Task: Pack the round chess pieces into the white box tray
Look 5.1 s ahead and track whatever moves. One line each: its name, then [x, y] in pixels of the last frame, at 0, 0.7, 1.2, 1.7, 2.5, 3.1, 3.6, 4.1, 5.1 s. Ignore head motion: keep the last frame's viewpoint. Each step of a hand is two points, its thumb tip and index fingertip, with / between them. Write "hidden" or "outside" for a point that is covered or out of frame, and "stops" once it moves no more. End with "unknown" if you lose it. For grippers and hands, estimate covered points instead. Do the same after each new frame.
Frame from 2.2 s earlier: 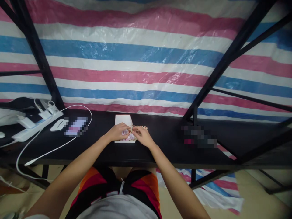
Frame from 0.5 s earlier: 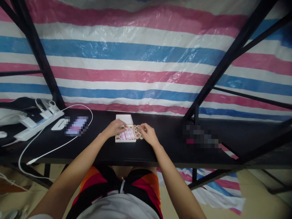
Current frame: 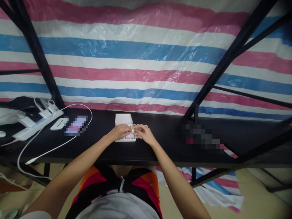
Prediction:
folded pink and white paper sheet: [127, 136] [127, 136] [127, 136] [127, 136] [126, 133] [126, 132] [126, 130] [126, 127] [143, 121]
round wooden chess piece: [132, 129] [137, 128] [152, 132] [151, 136] stops
left hand: [131, 133]/[132, 133] [121, 126]/[120, 127] [120, 126]/[120, 126] [123, 130]/[122, 129] [126, 134]/[124, 130] [126, 132]/[124, 130] [125, 128]/[126, 127] [126, 126]/[128, 122] [119, 124]/[117, 124]
right hand: [136, 130]/[135, 130] [138, 130]/[136, 127] [152, 132]/[156, 128] [151, 136]/[153, 138] [153, 136]/[150, 136] [152, 136]/[150, 136] [149, 133]/[148, 132] [130, 126]/[129, 119] [148, 122]/[147, 125]

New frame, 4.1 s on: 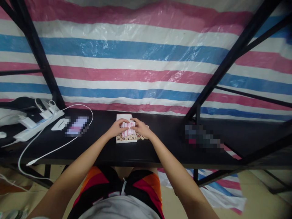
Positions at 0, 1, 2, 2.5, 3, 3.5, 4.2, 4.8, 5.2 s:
folded pink and white paper sheet: [128, 128] [144, 122] stops
left hand: [128, 127]/[129, 123] [120, 124]/[119, 125] [121, 129]/[119, 127] [122, 128]/[119, 127] [122, 127]/[118, 126] [122, 129]/[119, 127] [122, 128]/[119, 126] [118, 125]/[115, 125] [120, 125]/[120, 120]
right hand: [132, 127]/[131, 120] [150, 123]/[148, 126] stops

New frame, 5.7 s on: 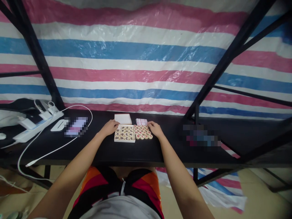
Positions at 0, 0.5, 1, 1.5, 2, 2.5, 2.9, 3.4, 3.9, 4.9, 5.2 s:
round wooden chess piece: hidden hidden hidden hidden hidden hidden [119, 123] [129, 126] [110, 133] [113, 130] [113, 130]
left hand: [118, 125]/[120, 125] [116, 125]/[120, 124] [118, 124]/[121, 123] [114, 127]/[115, 126] [114, 126]/[116, 125] [116, 122]/[117, 122] [120, 123]/[121, 123] [128, 127]/[129, 126] [112, 132]/[110, 132] [114, 124]/[111, 127] [123, 126]/[123, 125]
right hand: [149, 124]/[147, 124] [149, 124]/[147, 124] [149, 124]/[147, 124] [148, 124]/[146, 124] [148, 125]/[146, 125] [150, 125]/[148, 125] [146, 123]/[146, 121] [134, 127]/[134, 127] [148, 127]/[148, 127] [148, 127]/[147, 125] [134, 128]/[132, 124]

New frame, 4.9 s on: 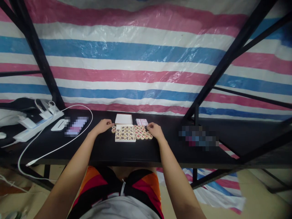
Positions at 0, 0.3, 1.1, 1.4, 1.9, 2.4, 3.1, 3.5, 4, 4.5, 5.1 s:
round wooden chess piece: hidden [122, 125] [110, 134] stops
left hand: [115, 124]/[111, 127] [124, 126]/[123, 125] [112, 133]/[112, 133] [113, 134]/[110, 134] [114, 129]/[111, 130] [114, 131]/[112, 129] [113, 124]/[114, 126] [115, 126]/[115, 126] [116, 123]/[115, 122] [117, 123]/[116, 123] [114, 125]/[111, 127]
right hand: [148, 127]/[147, 126] [135, 128]/[133, 125] [148, 124]/[146, 123] [144, 127]/[139, 127] [147, 127]/[144, 126] [148, 128]/[144, 126] [150, 129]/[144, 126] [151, 130]/[144, 126] [147, 124]/[144, 123] stops

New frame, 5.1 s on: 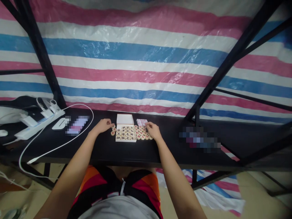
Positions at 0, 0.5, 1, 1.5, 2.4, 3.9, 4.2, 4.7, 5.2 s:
round wooden chess piece: [114, 130] [114, 130] [114, 130] [114, 130] [126, 127] hidden hidden hidden hidden
left hand: [114, 124]/[111, 126] [116, 131]/[111, 132] [116, 131]/[110, 132] [115, 131]/[110, 132] [127, 129]/[123, 130] [122, 126]/[121, 125] [140, 125]/[139, 125] [117, 120]/[118, 119] [114, 123]/[116, 121]
right hand: [147, 125]/[144, 125] [147, 125]/[145, 125] [147, 124]/[144, 125] [147, 124]/[144, 125] [139, 123]/[138, 121] [148, 122]/[146, 124] [144, 123]/[141, 122] [152, 125]/[152, 125] [151, 126]/[148, 127]

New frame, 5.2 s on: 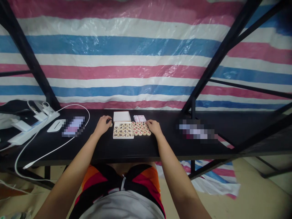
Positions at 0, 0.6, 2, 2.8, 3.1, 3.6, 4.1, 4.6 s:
left hand: [111, 121]/[112, 120] [111, 122]/[112, 121] [118, 129]/[118, 127] [117, 126]/[119, 127] [112, 122]/[113, 122] [110, 123]/[111, 123] [111, 124]/[112, 127] [113, 124]/[113, 125]
right hand: [148, 122]/[146, 123] [148, 116]/[144, 117] [147, 116]/[142, 117] unknown

